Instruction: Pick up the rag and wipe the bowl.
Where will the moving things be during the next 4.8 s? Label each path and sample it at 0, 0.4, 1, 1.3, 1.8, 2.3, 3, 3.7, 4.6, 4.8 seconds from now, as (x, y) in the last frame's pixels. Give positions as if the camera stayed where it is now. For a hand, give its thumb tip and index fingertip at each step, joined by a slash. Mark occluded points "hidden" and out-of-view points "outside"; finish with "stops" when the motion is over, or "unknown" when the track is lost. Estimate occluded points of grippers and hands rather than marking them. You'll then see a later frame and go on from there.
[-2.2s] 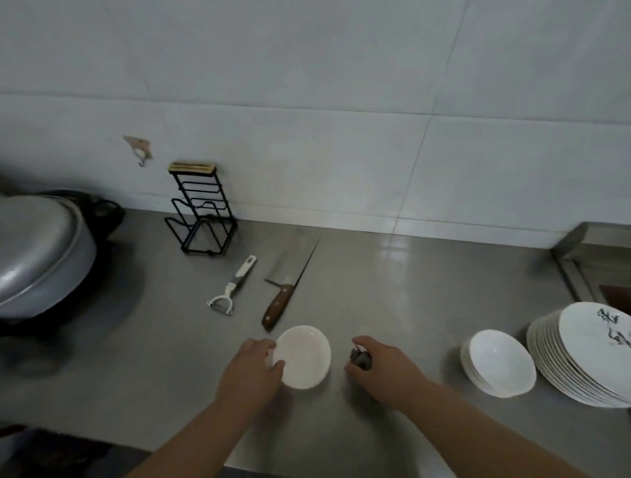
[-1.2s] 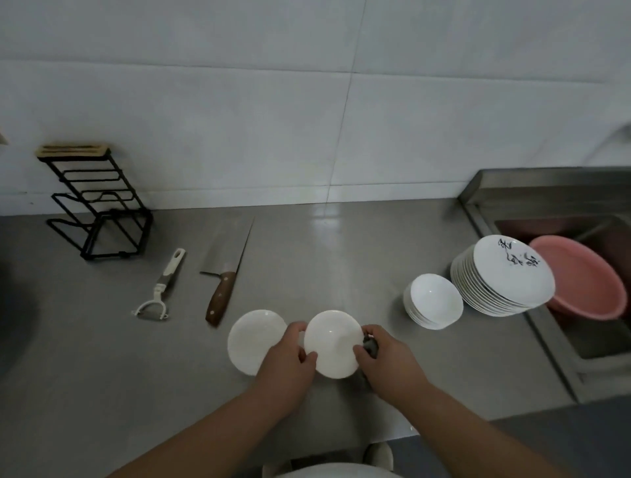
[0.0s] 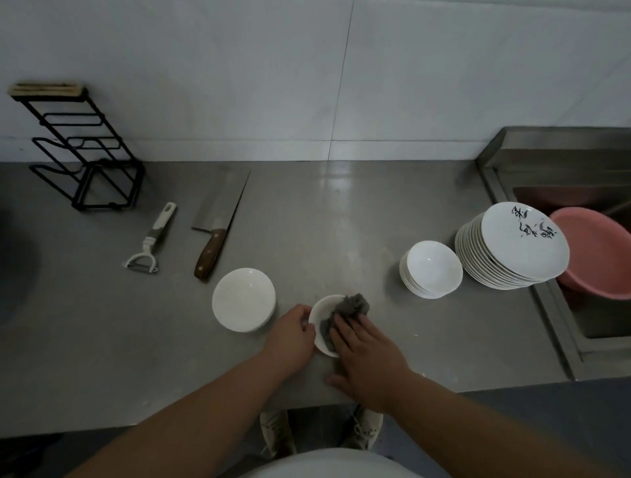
gray rag: (344, 315) (343, 314) (342, 313) (351, 317) (348, 316) (352, 319) (360, 318) (374, 312) (373, 265) (364, 235)
small white bowl: (332, 324) (330, 323) (334, 322) (340, 317) (337, 321) (343, 325) (348, 320) (358, 308) (342, 230) (343, 199)
left hand: (311, 321)/(316, 314) (312, 318)/(318, 309) (315, 315)/(322, 310) (316, 315)/(322, 312) (323, 303)/(326, 303) (330, 301)/(330, 301) (325, 315)/(324, 323) (336, 312)/(337, 318) (314, 235)/(309, 247) (307, 199)/(315, 220)
right hand: (325, 374)/(331, 325) (338, 370)/(351, 330) (327, 362)/(337, 326) (340, 359)/(340, 324) (336, 356)/(335, 319) (338, 367)/(339, 322) (343, 358)/(349, 323) (358, 339)/(357, 338) (394, 205)/(375, 245) (397, 181)/(360, 187)

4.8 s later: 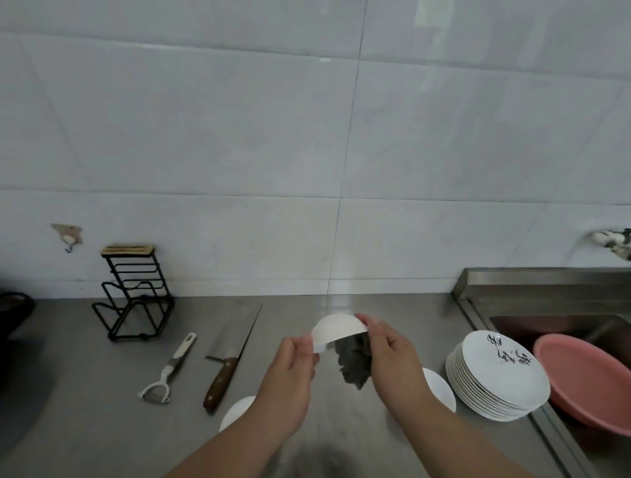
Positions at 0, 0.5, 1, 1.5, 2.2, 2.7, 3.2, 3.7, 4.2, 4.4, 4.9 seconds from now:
gray rag: (354, 359) (347, 381) (321, 334) (330, 332) (384, 338) (454, 373) (476, 375) (491, 371) (475, 371) (474, 376) (497, 462)
small white bowl: (337, 331) (290, 337) (298, 354) (307, 355) (362, 365) (422, 382) (450, 385) (465, 384) (440, 363) (438, 356) (436, 407)
left hand: (312, 332)/(317, 347) (273, 344)/(277, 321) (286, 365)/(293, 336) (288, 360)/(305, 329) (354, 360)/(367, 340) (417, 386)/(417, 364) (454, 397)/(444, 362) (471, 386)/(467, 362) (439, 375)/(442, 352) (430, 359)/(436, 338) (405, 385)/(415, 385)
right hand: (373, 319)/(348, 322) (353, 353)/(336, 363) (324, 360)/(315, 327) (325, 339)/(321, 306) (394, 349)/(375, 321) (457, 375)/(440, 338) (475, 369)/(464, 344) (501, 377)/(476, 338) (466, 374)/(488, 340) (463, 391)/(477, 347) (487, 400)/(485, 452)

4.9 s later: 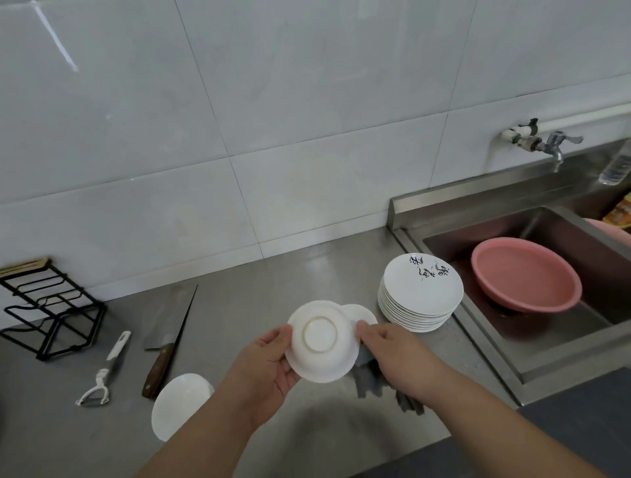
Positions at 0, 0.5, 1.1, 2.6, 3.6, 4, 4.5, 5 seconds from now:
gray rag: (373, 375) (401, 395) hidden (250, 392) (210, 392) (234, 397) (301, 409) (273, 377)
small white bowl: (320, 341) (361, 359) (354, 330) (351, 325) stops
small white bowl: (180, 406) (180, 406) (180, 406) (180, 406) (159, 407) (176, 405) (258, 413) (264, 412)
left hand: (291, 329)/(307, 326) (323, 335)/(338, 350) (331, 324)/(334, 315) (162, 423)/(147, 413) (158, 416)/(151, 403) (175, 416)/(168, 389) (249, 423)/(249, 403) (251, 416)/(252, 407)
right hand: (363, 322)/(366, 368) (398, 339)/(384, 369) (381, 329)/(386, 347) (230, 404)/(240, 376) (201, 392)/(205, 395) (219, 391)/(225, 394) (287, 411)/(295, 404) (264, 390)/(278, 380)

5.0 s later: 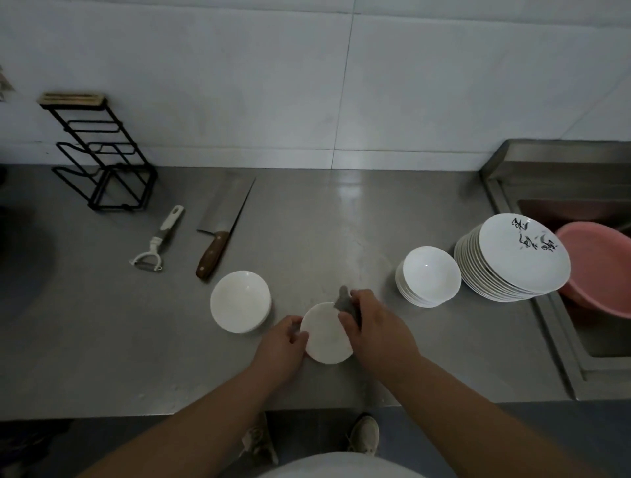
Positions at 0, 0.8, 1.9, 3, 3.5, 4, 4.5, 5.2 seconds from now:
gray rag: (346, 304) (328, 324) (335, 321) (352, 316) (349, 324) (378, 339) (377, 255) (400, 141)
small white bowl: (328, 332) (329, 327) (332, 331) (344, 326) (345, 329) (347, 324) (361, 220) (318, 154)
left hand: (308, 329)/(307, 320) (305, 326)/(314, 318) (309, 317)/(307, 322) (323, 325)/(323, 328) (320, 318)/(325, 320) (319, 316)/(321, 319) (330, 231)/(327, 228) (306, 171)/(307, 139)
right hand: (337, 315)/(348, 307) (308, 366)/(313, 331) (321, 375)/(325, 342) (330, 363)/(332, 328) (335, 359)/(331, 339) (361, 329)/(373, 350) (407, 212)/(375, 224) (422, 148)/(385, 106)

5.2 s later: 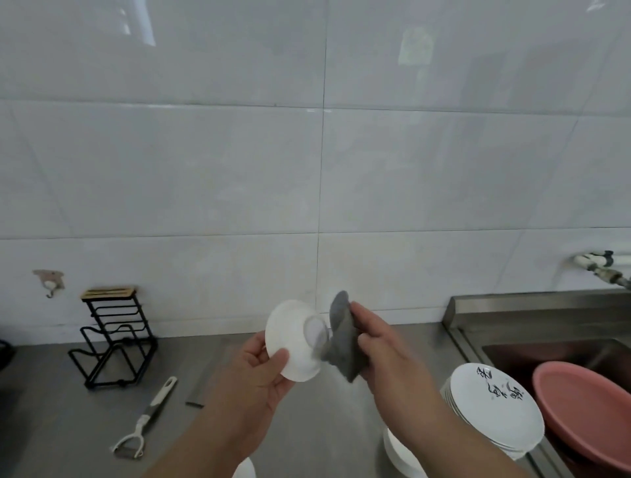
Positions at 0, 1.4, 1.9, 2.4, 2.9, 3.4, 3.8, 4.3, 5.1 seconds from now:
gray rag: (343, 337) (374, 336) (387, 346) (391, 361) (390, 372) (383, 367) (382, 365) (377, 368) (365, 407)
small white bowl: (296, 340) (349, 342) (360, 339) (365, 356) (368, 358) (360, 367) (360, 368) (359, 383) (352, 348)
left hand: (287, 354)/(288, 329) (339, 329)/(361, 315) (346, 349)/(366, 327) (358, 371)/(367, 343) (366, 387)/(367, 345) (353, 377)/(362, 341) (359, 386)/(368, 344) (352, 355)/(367, 345) (352, 358)/(354, 330)
right hand: (359, 338)/(329, 320) (384, 318)/(367, 290) (402, 328)/(389, 297) (404, 342)/(391, 314) (410, 338)/(393, 319) (397, 341)/(376, 320) (393, 341)/(372, 323) (387, 349)/(369, 330) (377, 370)/(369, 377)

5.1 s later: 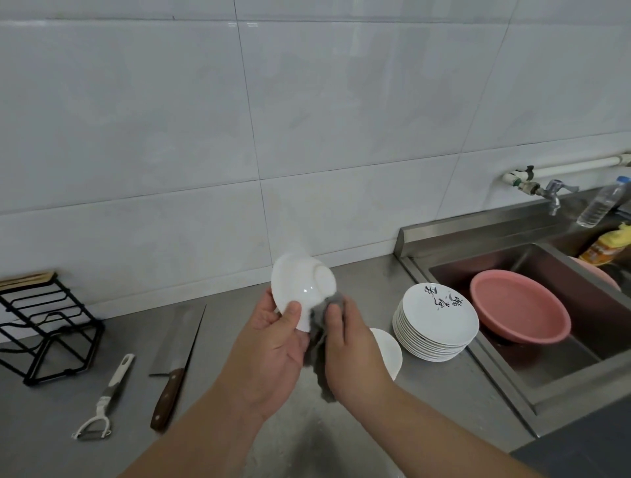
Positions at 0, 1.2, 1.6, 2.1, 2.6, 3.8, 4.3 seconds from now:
gray rag: (321, 340) (429, 383) (410, 350) (409, 352) (332, 366) (279, 418) (337, 427)
small white bowl: (303, 288) (392, 356) (376, 350) stops
small white bowl: (221, 442) (221, 442) (221, 442) (221, 442) (221, 442) (231, 429) (301, 440)
left hand: (302, 298)/(302, 270) (369, 358)/(372, 347) (359, 354)/(359, 343) (358, 352)/(346, 347) (258, 399)/(248, 382) (223, 441)/(213, 413) (285, 452)/(281, 425)
right hand: (329, 304)/(322, 312) (419, 363)/(420, 355) (401, 348)/(409, 361) (399, 351)/(411, 363) (315, 371)/(321, 353) (267, 418)/(268, 412) (332, 431)/(336, 413)

